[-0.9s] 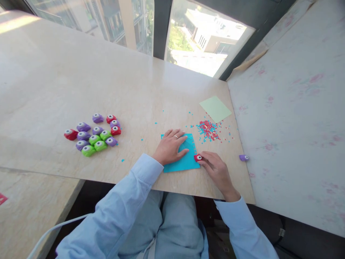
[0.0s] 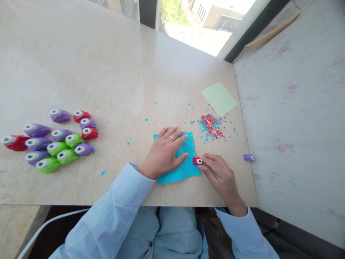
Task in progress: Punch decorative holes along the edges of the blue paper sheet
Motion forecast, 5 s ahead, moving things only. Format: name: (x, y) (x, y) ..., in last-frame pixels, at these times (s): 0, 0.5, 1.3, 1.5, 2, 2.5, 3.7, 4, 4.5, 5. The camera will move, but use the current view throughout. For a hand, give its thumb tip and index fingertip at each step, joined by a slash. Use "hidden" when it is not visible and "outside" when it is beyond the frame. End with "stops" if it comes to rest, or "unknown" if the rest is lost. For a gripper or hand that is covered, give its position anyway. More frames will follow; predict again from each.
blue paper sheet: (177, 158) (177, 158) (177, 158) (177, 158) (177, 158) (177, 158) (177, 158) (177, 158) (180, 157) (187, 156)
red craft punch: (198, 161) (198, 161) (198, 160) (198, 161) (197, 161) (197, 158) (227, 157) (230, 159) (234, 164) (234, 164)
left hand: (187, 153)/(189, 137) (188, 155)/(190, 138) (187, 155)/(190, 139) (187, 155)/(189, 139) (187, 155)/(187, 141) (187, 155)/(187, 141) (185, 154)/(187, 141) (188, 152)/(187, 138) (187, 148)/(186, 134) (166, 136)/(169, 134)
right hand: (202, 166)/(197, 158) (201, 165)/(198, 157) (209, 160)/(209, 156) (202, 159)/(207, 165) (196, 159)/(209, 164) (197, 156)/(203, 159) (226, 158)/(223, 149) (214, 167)/(209, 155) (195, 169)/(196, 157) (204, 166)/(206, 156)

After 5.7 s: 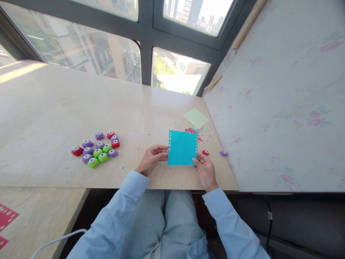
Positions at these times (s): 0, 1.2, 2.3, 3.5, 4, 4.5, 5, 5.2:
blue paper sheet: (182, 148) (183, 150) (191, 149) (195, 155) (182, 158) (179, 160) (178, 160) (177, 162)
purple craft punch: (112, 153) (112, 153) (112, 153) (112, 153) (112, 153) (120, 156) (131, 161) (151, 170)
left hand: (168, 154)/(168, 148) (169, 154)/(168, 151) (165, 149)/(163, 147) (113, 159)/(110, 155) (108, 162)/(104, 153) (118, 159)/(119, 149) (135, 162)/(131, 159) (154, 173)/(152, 170)
right hand: (193, 159)/(196, 154) (194, 160)/(196, 154) (201, 159)/(204, 156) (207, 167)/(208, 162) (195, 166)/(198, 160) (193, 167)/(196, 162) (193, 165)/(195, 161) (190, 166)/(191, 163)

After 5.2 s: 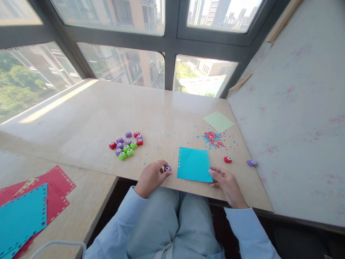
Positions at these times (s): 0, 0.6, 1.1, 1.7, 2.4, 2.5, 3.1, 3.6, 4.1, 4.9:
blue paper sheet: (194, 165) (194, 165) (192, 161) (191, 159) (194, 158) (194, 158) (193, 158) (193, 157) (190, 157) (188, 160)
purple craft punch: (168, 169) (176, 169) (175, 169) (174, 167) stops
left hand: (171, 172)/(169, 169) (177, 172)/(178, 166) (177, 171)/(178, 166) (177, 170)/(177, 165) (174, 169)/(175, 162) (174, 169)/(175, 162) (173, 169)/(175, 162) (172, 169)/(177, 161) (173, 168)/(178, 161) (174, 166)/(172, 161)
right hand: (208, 171)/(210, 168) (207, 175)/(209, 167) (197, 169)/(199, 168) (190, 166)/(193, 168) (194, 167)/(196, 168) (194, 167)/(195, 167) (192, 168)/(194, 169) (192, 168)/(193, 172) (187, 167)/(189, 168) (186, 177)/(183, 168)

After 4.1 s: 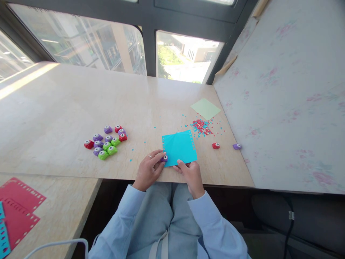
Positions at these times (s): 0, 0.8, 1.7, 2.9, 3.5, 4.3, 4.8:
left hand: (163, 162)/(167, 154) (163, 159)/(161, 154) (162, 162)/(163, 156) (169, 156)/(155, 162) (169, 157)/(155, 160) (163, 161)/(162, 158) (170, 159)/(156, 153)
right hand: (177, 158)/(179, 159) (176, 169)/(173, 159) (176, 166)/(171, 158) (191, 155)/(188, 154) (191, 155)/(188, 154) (191, 155)/(188, 155) (189, 155)/(185, 155)

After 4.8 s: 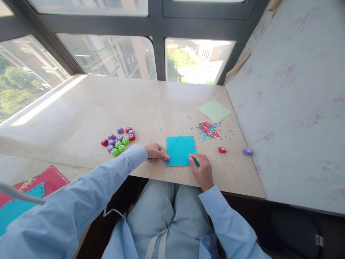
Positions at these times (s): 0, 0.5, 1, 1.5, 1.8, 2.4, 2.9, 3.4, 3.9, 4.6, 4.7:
purple craft punch: (166, 158) (166, 157) (159, 158) (186, 164) (195, 165) (215, 159) (211, 159) (201, 154) (199, 160) stops
left hand: (173, 160)/(160, 153) (170, 164)/(170, 156) (162, 162)/(162, 157) (190, 169)/(186, 165) (193, 170)/(194, 165) (189, 166)/(191, 156) stops
right hand: (191, 157)/(188, 157) (191, 158)/(188, 157) (192, 158)/(189, 157) (189, 175)/(189, 164) (193, 169)/(195, 159) (214, 162)/(213, 156) (211, 161)/(209, 156) (202, 155)/(197, 150) (199, 161)/(196, 156) stops

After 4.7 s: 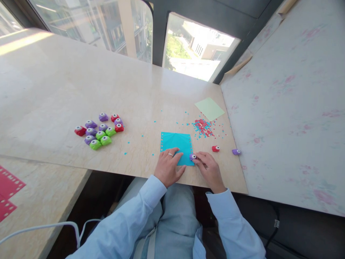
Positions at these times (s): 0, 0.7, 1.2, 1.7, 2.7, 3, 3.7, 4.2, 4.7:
purple craft punch: (193, 158) (193, 157) (192, 158) (193, 157) (194, 157) (210, 156) (216, 157) stops
green craft punch: (106, 140) (106, 140) (106, 140) (106, 140) (106, 140) (106, 140) (106, 140) (103, 142) (123, 145)
left hand: (184, 165)/(183, 155) (184, 165)/(184, 155) (184, 165)/(183, 156) (184, 164)/(183, 155) (182, 163)/(183, 156) (182, 163)/(183, 156) (175, 161)/(180, 161) (101, 150)/(98, 143) (122, 153)/(120, 143)
right hand: (195, 159)/(192, 154) (195, 159)/(196, 151) (194, 155)/(199, 154) (193, 156)/(198, 156) (192, 157)/(191, 152) (210, 158)/(208, 151) (201, 161)/(199, 159) (201, 164)/(198, 162) (201, 164)/(198, 162)

